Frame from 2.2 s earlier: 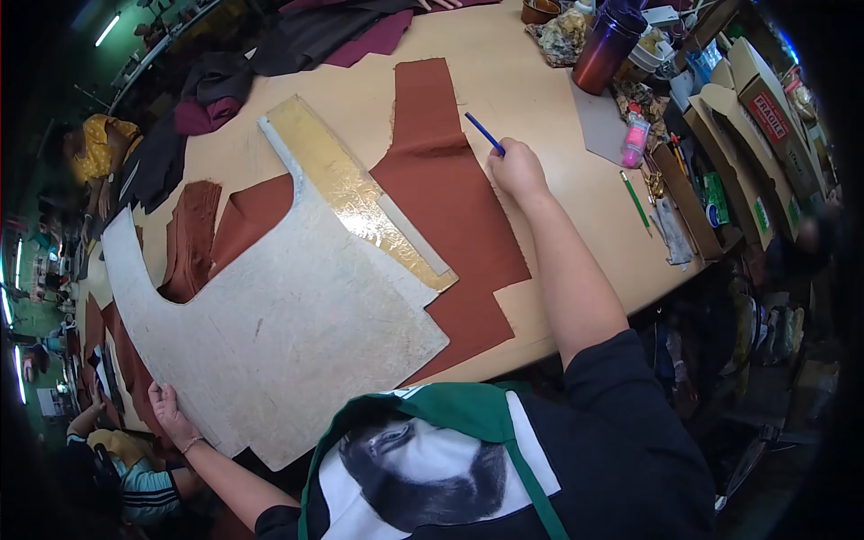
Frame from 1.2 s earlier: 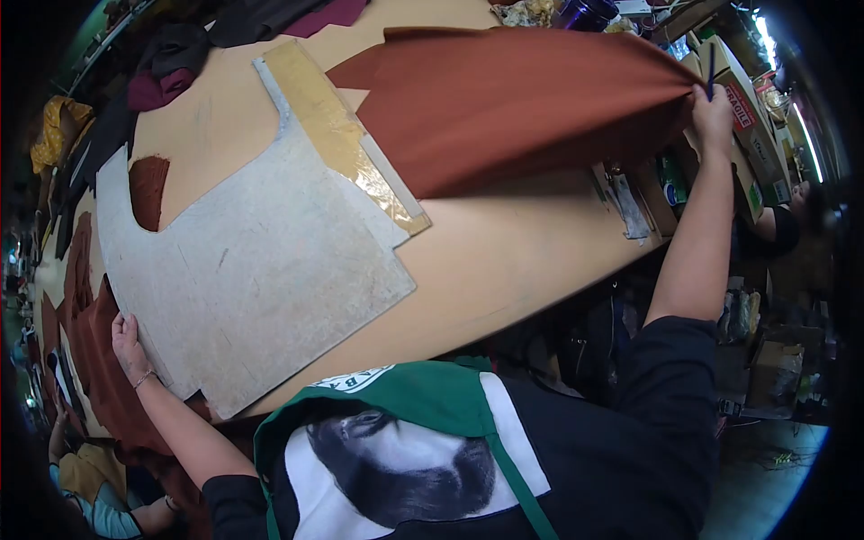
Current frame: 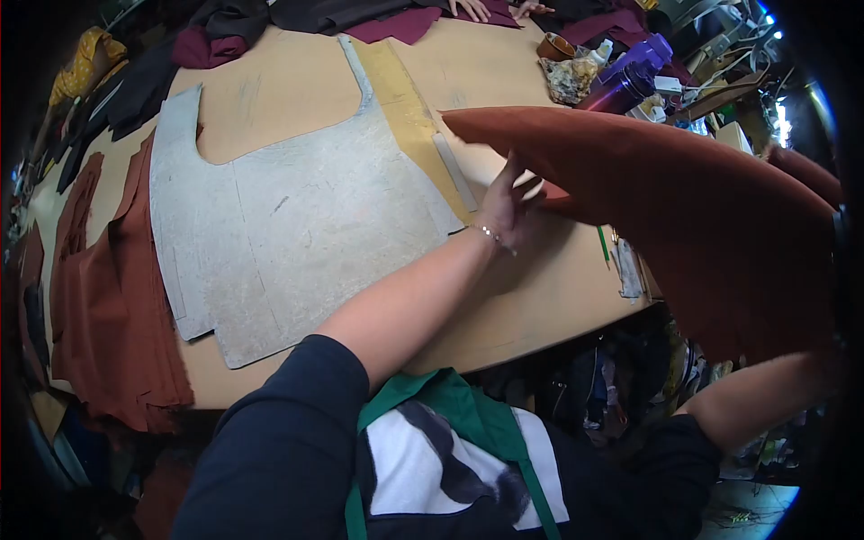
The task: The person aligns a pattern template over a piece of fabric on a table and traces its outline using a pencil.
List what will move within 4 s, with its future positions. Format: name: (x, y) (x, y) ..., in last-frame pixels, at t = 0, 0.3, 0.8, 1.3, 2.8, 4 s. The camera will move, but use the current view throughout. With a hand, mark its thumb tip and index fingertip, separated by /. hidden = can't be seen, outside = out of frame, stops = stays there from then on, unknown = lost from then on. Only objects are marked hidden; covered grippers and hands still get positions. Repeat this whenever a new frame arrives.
rust-brown U-shaped fabric piece: (689, 209) (667, 176) (385, 204) (366, 263) (391, 290) (408, 294)
left hand: (515, 150)/(536, 171) (526, 99)/(535, 100) (191, 181)/(211, 156) (260, 313)/(247, 296) (243, 324)/(224, 339) (246, 334)/(238, 328)

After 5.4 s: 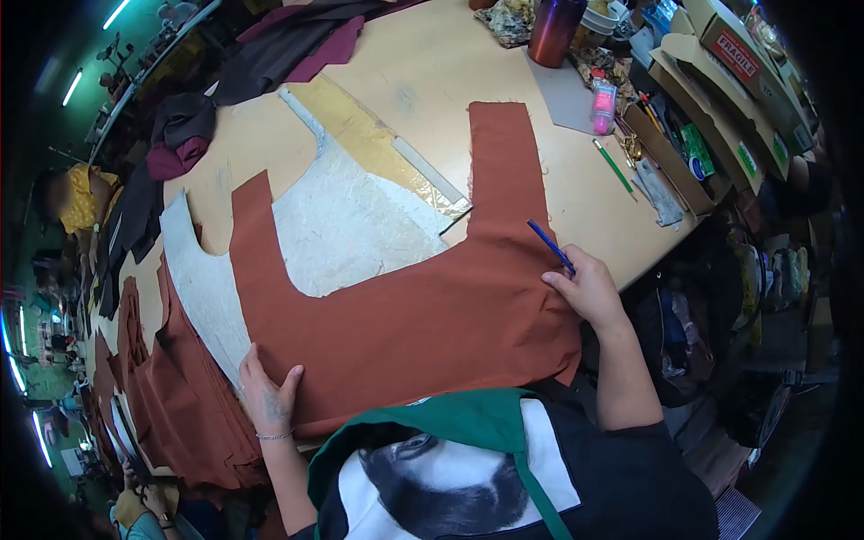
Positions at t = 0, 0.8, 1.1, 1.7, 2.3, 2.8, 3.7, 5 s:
rust-brown U-shaped fabric piece: (405, 331) (366, 343) (264, 387) outside outside stops
rust-brown U-shaped fabric piece: (182, 398) (182, 398) (182, 398) (182, 398) (182, 398) (182, 398) (182, 398) (253, 381)
blue pencil: (551, 247) (555, 244) (603, 223) (575, 188) (539, 179) (489, 246) (366, 397) (284, 302)
left hand: (296, 369)/(253, 345) (301, 406)/(277, 386) (213, 384)/(213, 361) outside (271, 537)/outside unknown
right hand: (549, 278)/(563, 267) (545, 275)/(560, 269) (584, 214)/(585, 214) (576, 165)/(557, 164) (547, 161)/(512, 172) unknown

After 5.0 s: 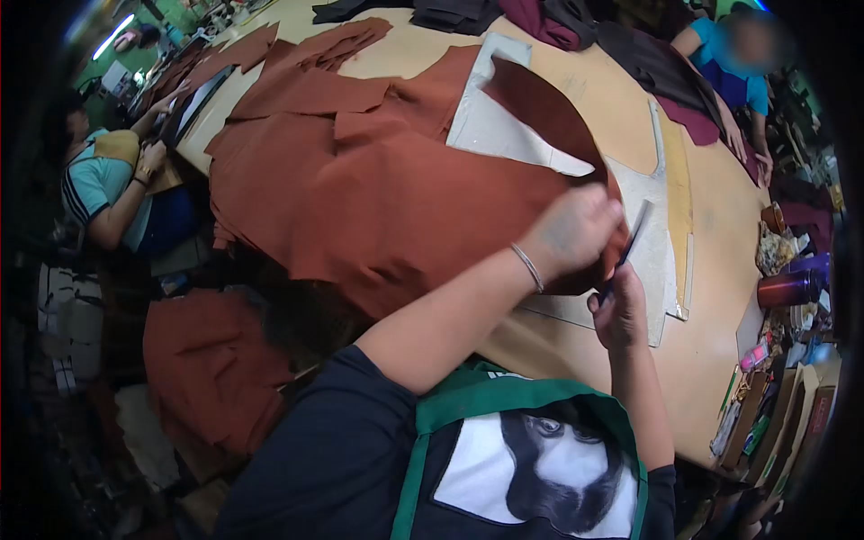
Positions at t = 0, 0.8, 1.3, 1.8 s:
gray pattern template with yellow taped edge: (520, 139) (520, 139) (520, 139) (580, 189)
rust-brown U-shaped fabric piece: (439, 216) (533, 270) (533, 285) (511, 273)
blue pencil: (630, 243) (706, 300) (721, 306) (697, 264)
left hand: (613, 202)/(614, 215) (446, 225)/(414, 214) (349, 216)/(380, 207) (422, 271)/(410, 239)
right hand: (616, 264)/(606, 257) (680, 297)/(686, 312) (694, 308)/(697, 321) (686, 277)/(687, 289)

